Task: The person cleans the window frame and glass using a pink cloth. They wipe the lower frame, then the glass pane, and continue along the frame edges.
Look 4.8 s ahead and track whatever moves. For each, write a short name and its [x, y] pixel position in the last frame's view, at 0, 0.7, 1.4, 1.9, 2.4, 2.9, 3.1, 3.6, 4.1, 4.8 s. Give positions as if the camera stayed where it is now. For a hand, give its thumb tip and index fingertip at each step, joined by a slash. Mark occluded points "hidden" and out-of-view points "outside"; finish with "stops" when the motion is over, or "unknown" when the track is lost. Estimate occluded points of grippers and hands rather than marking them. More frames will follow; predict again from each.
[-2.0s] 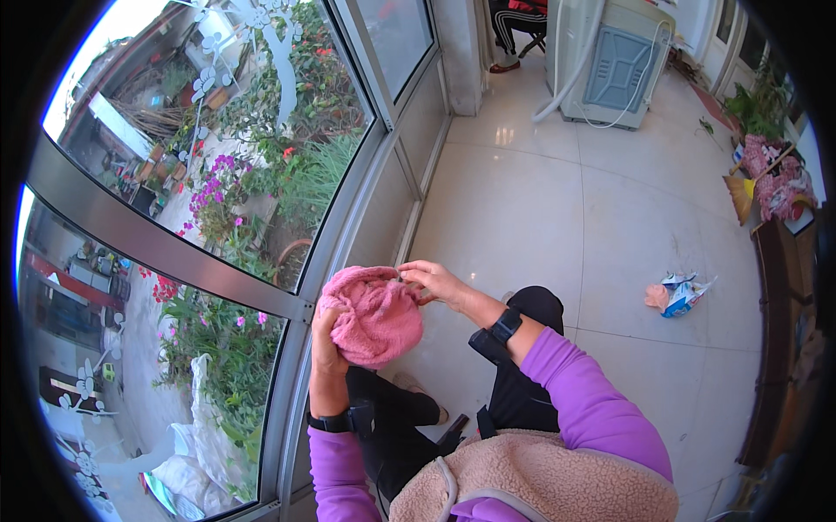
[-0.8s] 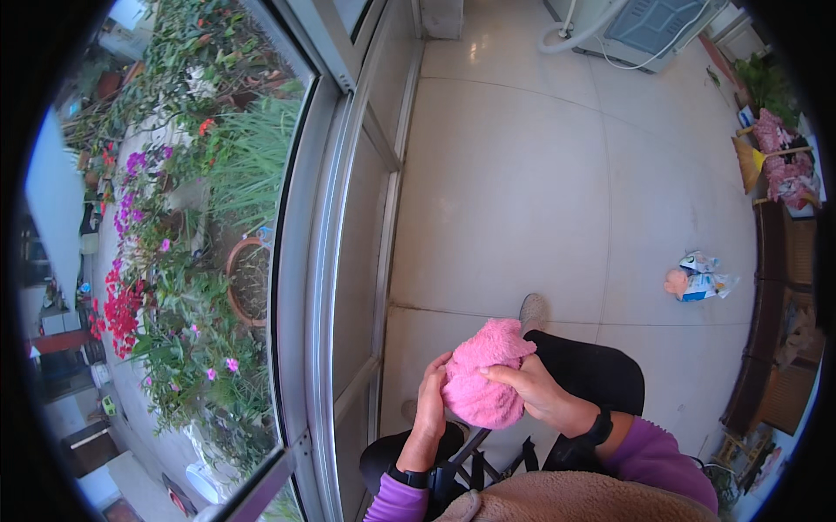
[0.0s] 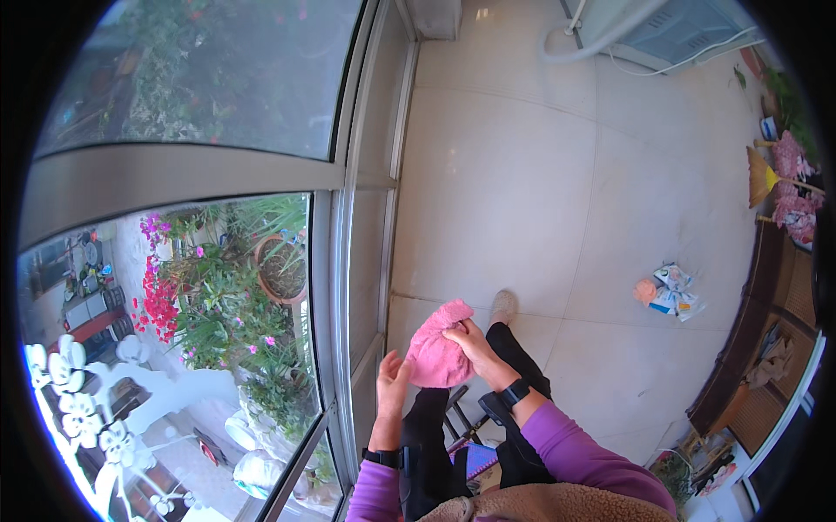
pink cloth: [438, 347] [362, 191] [358, 209] [358, 197] [366, 154] [373, 110] [379, 80] [401, 22] [402, 0] [405, 3]
right hand: [445, 326]/[444, 323] [354, 169]/[370, 161] [350, 183]/[354, 187] [351, 172]/[355, 178] [356, 131]/[362, 132] [359, 90]/[365, 90] [369, 60]/[376, 57] outside outside outside

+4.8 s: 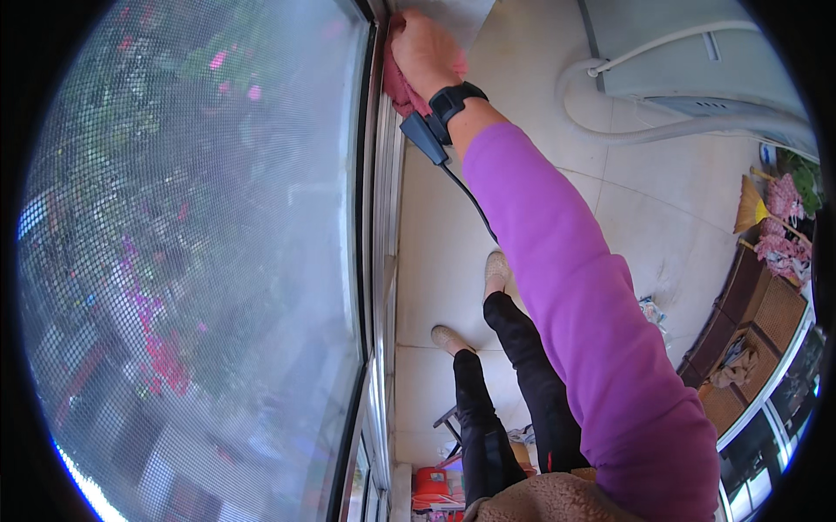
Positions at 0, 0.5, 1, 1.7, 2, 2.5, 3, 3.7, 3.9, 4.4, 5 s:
pink cloth: [405, 73] [404, 103] [412, 166] [445, 123] [432, 117] [450, 58] [434, 235] [444, 390] [452, 384] [427, 316] [426, 344]
right hand: [396, 28]/[401, 25] [397, 61]/[398, 61] [382, 163]/[390, 141] [396, 125]/[392, 109] [403, 112]/[392, 95] [407, 53]/[400, 33] [391, 242]/[382, 215] [437, 365]/[422, 362] [445, 354]/[425, 350] [415, 292]/[397, 284] [391, 366]/[387, 359]

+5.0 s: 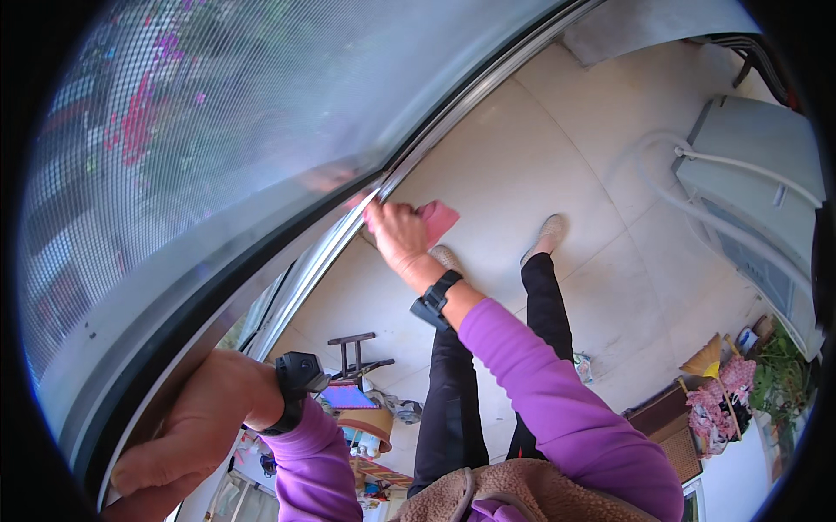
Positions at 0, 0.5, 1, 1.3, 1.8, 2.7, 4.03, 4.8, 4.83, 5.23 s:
pink cloth: [425, 219] [462, 181] [458, 190] [406, 238] [342, 296] [376, 207] [359, 451] hidden hidden hidden
right hand: [377, 216]/[377, 208] [416, 181]/[404, 166] [408, 190]/[400, 178] [356, 234]/[358, 226] [320, 278]/[329, 287] [363, 179]/[375, 174] [418, 418]/[411, 345] unknown

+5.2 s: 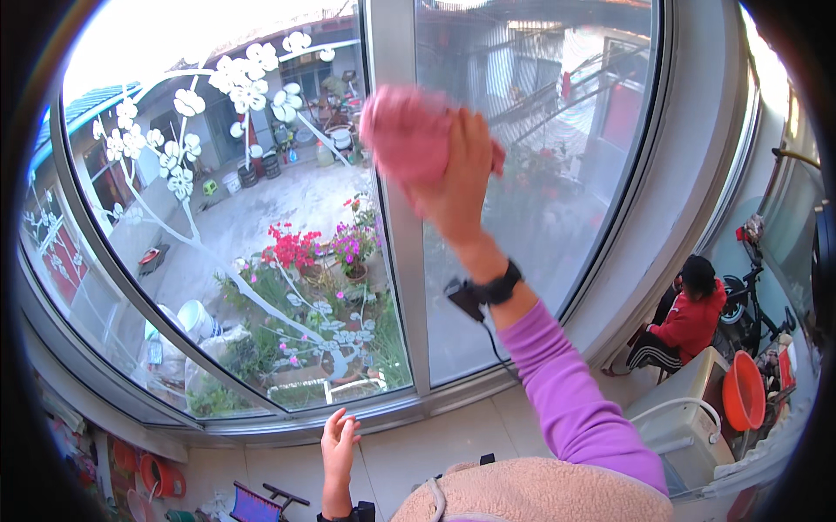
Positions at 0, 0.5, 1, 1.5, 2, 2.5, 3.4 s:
pink cloth: [418, 138] [452, 109] [603, 26] outside outside hidden hidden
left hand: [350, 422]/[345, 409] [337, 410]/[332, 398] [354, 354]/[348, 334] [430, 232]/[396, 187] [416, 226]/[392, 192] [410, 230]/[384, 196] [413, 235]/[389, 199]
right hand: [401, 163]/[452, 112] [440, 130]/[459, 91] [575, 10]/[606, 20] outside unknown

